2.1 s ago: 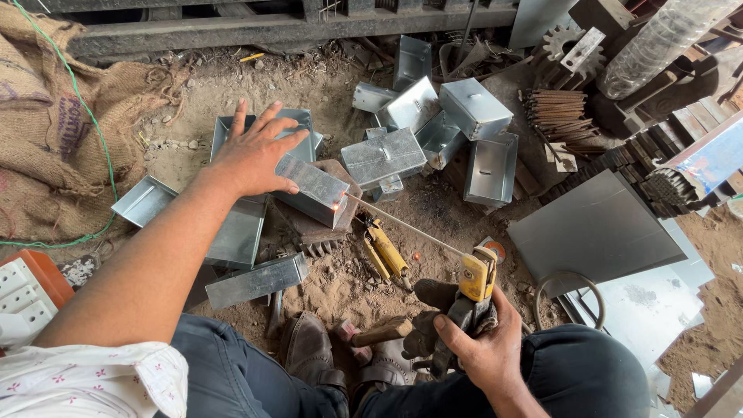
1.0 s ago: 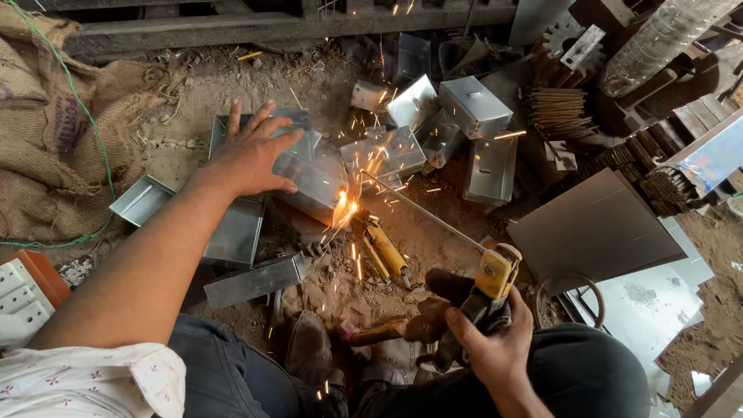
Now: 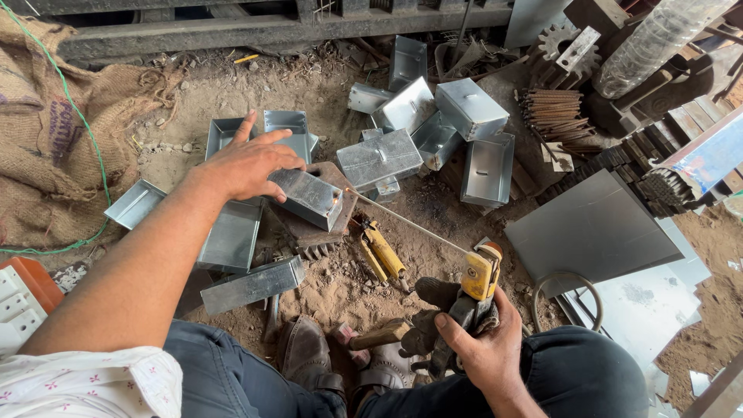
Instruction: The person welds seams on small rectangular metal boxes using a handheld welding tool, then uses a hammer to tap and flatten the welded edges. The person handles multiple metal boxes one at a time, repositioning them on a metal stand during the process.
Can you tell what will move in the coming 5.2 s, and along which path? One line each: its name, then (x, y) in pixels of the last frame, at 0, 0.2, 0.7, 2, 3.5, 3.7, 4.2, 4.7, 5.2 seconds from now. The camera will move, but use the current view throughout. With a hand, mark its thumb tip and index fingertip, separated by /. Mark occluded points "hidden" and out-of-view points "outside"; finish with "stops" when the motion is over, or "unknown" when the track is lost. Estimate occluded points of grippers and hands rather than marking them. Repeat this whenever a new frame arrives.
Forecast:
yellow welding electrode holder with rod and glove: (474, 291) (475, 293) (476, 292) (468, 296) (488, 295) (482, 294) (478, 295) (478, 293) (494, 291)
left hand: (279, 205)/(300, 166) (281, 205)/(302, 166) (282, 207)/(302, 171) (275, 199)/(289, 139) (276, 197)/(291, 140) (276, 196)/(292, 140) (272, 206)/(284, 185) (277, 182)/(286, 178) (295, 155)/(292, 167)
right hand: (441, 315)/(457, 293) (443, 315)/(459, 294) (444, 316)/(458, 292) (437, 321)/(453, 299) (449, 315)/(467, 288) (449, 316)/(467, 292) (446, 316)/(463, 294) (444, 313)/(462, 293) (457, 306)/(473, 291)

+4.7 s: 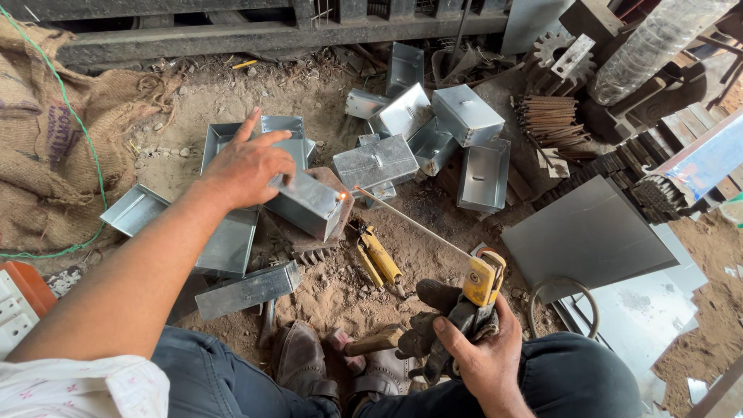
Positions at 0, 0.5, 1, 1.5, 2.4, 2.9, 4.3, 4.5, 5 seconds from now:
yellow welding electrode holder with rod and glove: (475, 298) (490, 296) (485, 296) (473, 299) (452, 302) (463, 305) (458, 303) (459, 303) (476, 302)
left hand: (275, 188)/(284, 184) (294, 161)/(290, 173) (302, 217)/(308, 207) (286, 210)/(301, 179) (283, 213)/(297, 176) (282, 213)/(297, 178) (285, 210)/(299, 170) (286, 209)/(298, 171) (279, 205)/(295, 164)
right hand: (440, 318)/(459, 298) (454, 311)/(470, 296) (452, 311)/(469, 293) (440, 319)/(455, 298) (422, 325)/(442, 290) (429, 325)/(450, 292) (425, 324)/(445, 291) (422, 320)/(442, 295) (439, 318)/(459, 293)

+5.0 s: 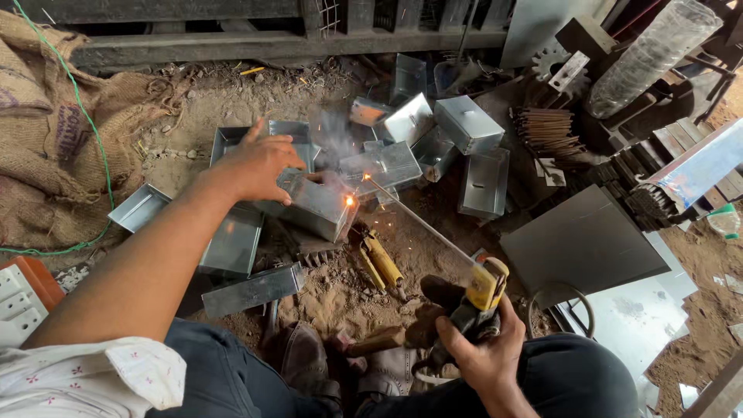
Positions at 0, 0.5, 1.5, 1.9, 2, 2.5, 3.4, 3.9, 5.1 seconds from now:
yellow welding electrode holder with rod and glove: (477, 303) (474, 303) (462, 308) (462, 309) (463, 311) (468, 311) (467, 313) (464, 315) (472, 316)
left hand: (285, 207)/(301, 167) (284, 208)/(300, 168) (292, 197)/(303, 166) (289, 171)/(302, 163) stops
right hand: (441, 318)/(461, 295) (441, 321)/(460, 296) (433, 329)/(450, 302) (433, 332)/(446, 300) (429, 331)/(445, 296) (440, 331)/(460, 288) (439, 338)/(457, 305) stops

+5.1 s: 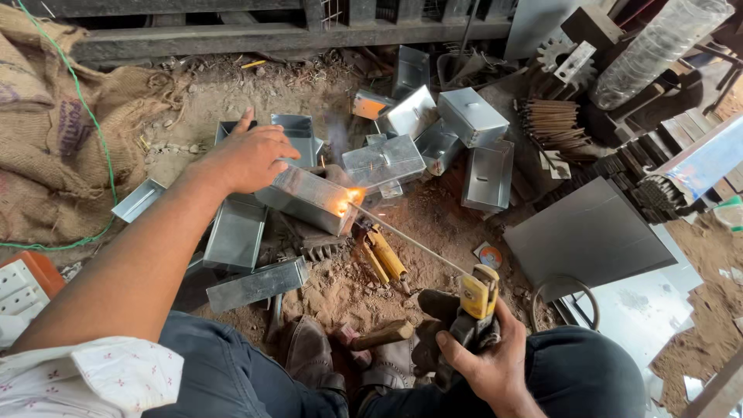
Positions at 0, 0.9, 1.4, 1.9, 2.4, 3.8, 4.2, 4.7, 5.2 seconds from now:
rectangular sheet metal box: (309, 200) (308, 199) (307, 199) (306, 198) (314, 201) (334, 149) (340, 155) (337, 154) (347, 119)
yellow welding electrode holder with rod and glove: (474, 311) (467, 315) (488, 307) (480, 304) (477, 297) (493, 290) stops
left hand: (284, 168)/(297, 158) (284, 169)/(295, 160) (282, 167)/(293, 158) (282, 168)/(292, 157) (286, 207)/(306, 164) (308, 166)/(309, 120) (314, 178)/(320, 125) (313, 179)/(317, 122) (309, 151)/(309, 106)
right hand: (443, 335)/(458, 305) (439, 340)/(454, 307) (452, 326)/(472, 305) (448, 327)/(467, 305) (446, 318)/(466, 290) (459, 307)/(479, 283) (458, 306)/(483, 285) (461, 307)/(483, 285) (455, 307)/(477, 284)

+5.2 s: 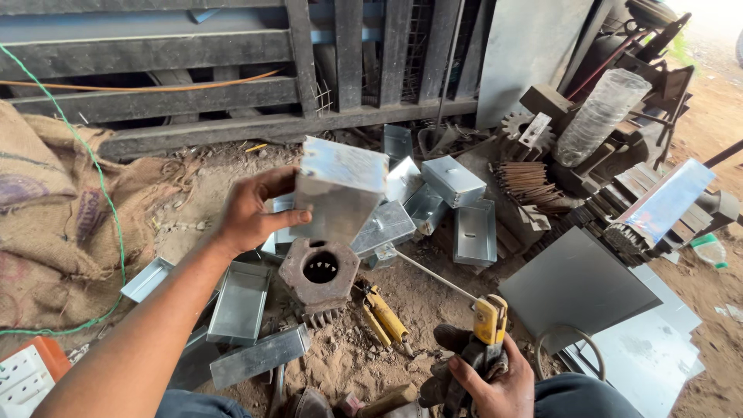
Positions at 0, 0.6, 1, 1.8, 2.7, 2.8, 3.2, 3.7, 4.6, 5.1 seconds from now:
rectangular sheet metal box: (339, 189) (316, 168) (309, 171) (318, 256) (323, 254) (323, 254) (323, 255) (321, 256) (293, 203) (299, 204)
left hand: (306, 219)/(305, 181) (281, 187)/(286, 192) (283, 189)/(287, 185) (294, 257)/(312, 236) (302, 261)/(318, 233) (302, 261)/(317, 234) (301, 260)/(317, 234) (300, 260)/(317, 235) (297, 228)/(298, 213) (227, 212)/(223, 210)
right hand: (453, 356)/(472, 332) (452, 354)/(473, 330) (452, 355)/(471, 331) (459, 356)/(475, 334) (453, 355)/(468, 335) (454, 355)/(468, 335) (454, 355)/(475, 332) (454, 357)/(471, 332) (470, 363)/(499, 337) (471, 365)/(497, 338)

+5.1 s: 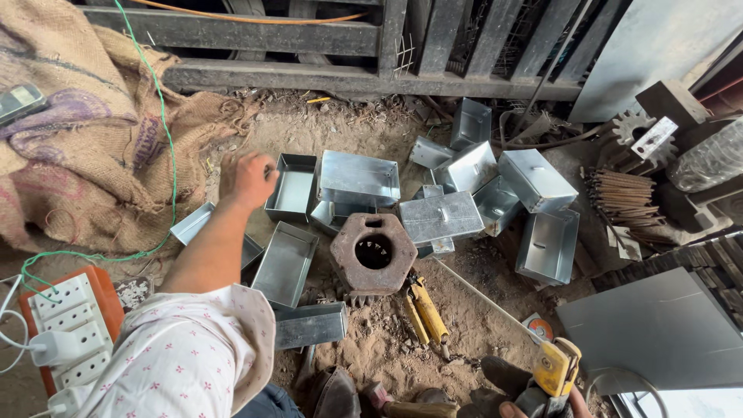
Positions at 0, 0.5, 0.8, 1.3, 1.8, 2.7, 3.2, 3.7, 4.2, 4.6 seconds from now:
yellow welding electrode holder with rod and glove: (550, 379) (553, 375) (547, 370) (557, 310) (515, 326) (513, 332) (531, 352) stops
hammer with wooden handle: (406, 408) (406, 408) (406, 408) (406, 408) (406, 408) (406, 408) (406, 408) (411, 394) (411, 395) (423, 392)
rectangular sheet metal box: (302, 327) (302, 327) (302, 327) (302, 327) (302, 327) (302, 327) (302, 327) (302, 327) (305, 333) (349, 329)
left hand: (276, 174)/(272, 171) (273, 200)/(269, 196) (274, 202)/(270, 195) (264, 195)/(261, 187) (284, 135)/(283, 121) (320, 197)/(314, 188) (321, 198)/(319, 189) (320, 314)/(323, 279) (313, 331)/(316, 312) (353, 309)/(350, 282)
right hand: (515, 393)/(549, 368) (511, 397)/(541, 366) (507, 394)/(527, 361) (541, 337)/(558, 312) (503, 307)/(506, 314) (531, 307)/(526, 312) (492, 256)/(496, 243) (395, 401)/(405, 367) (415, 404)/(395, 403) (409, 412)/(448, 406)

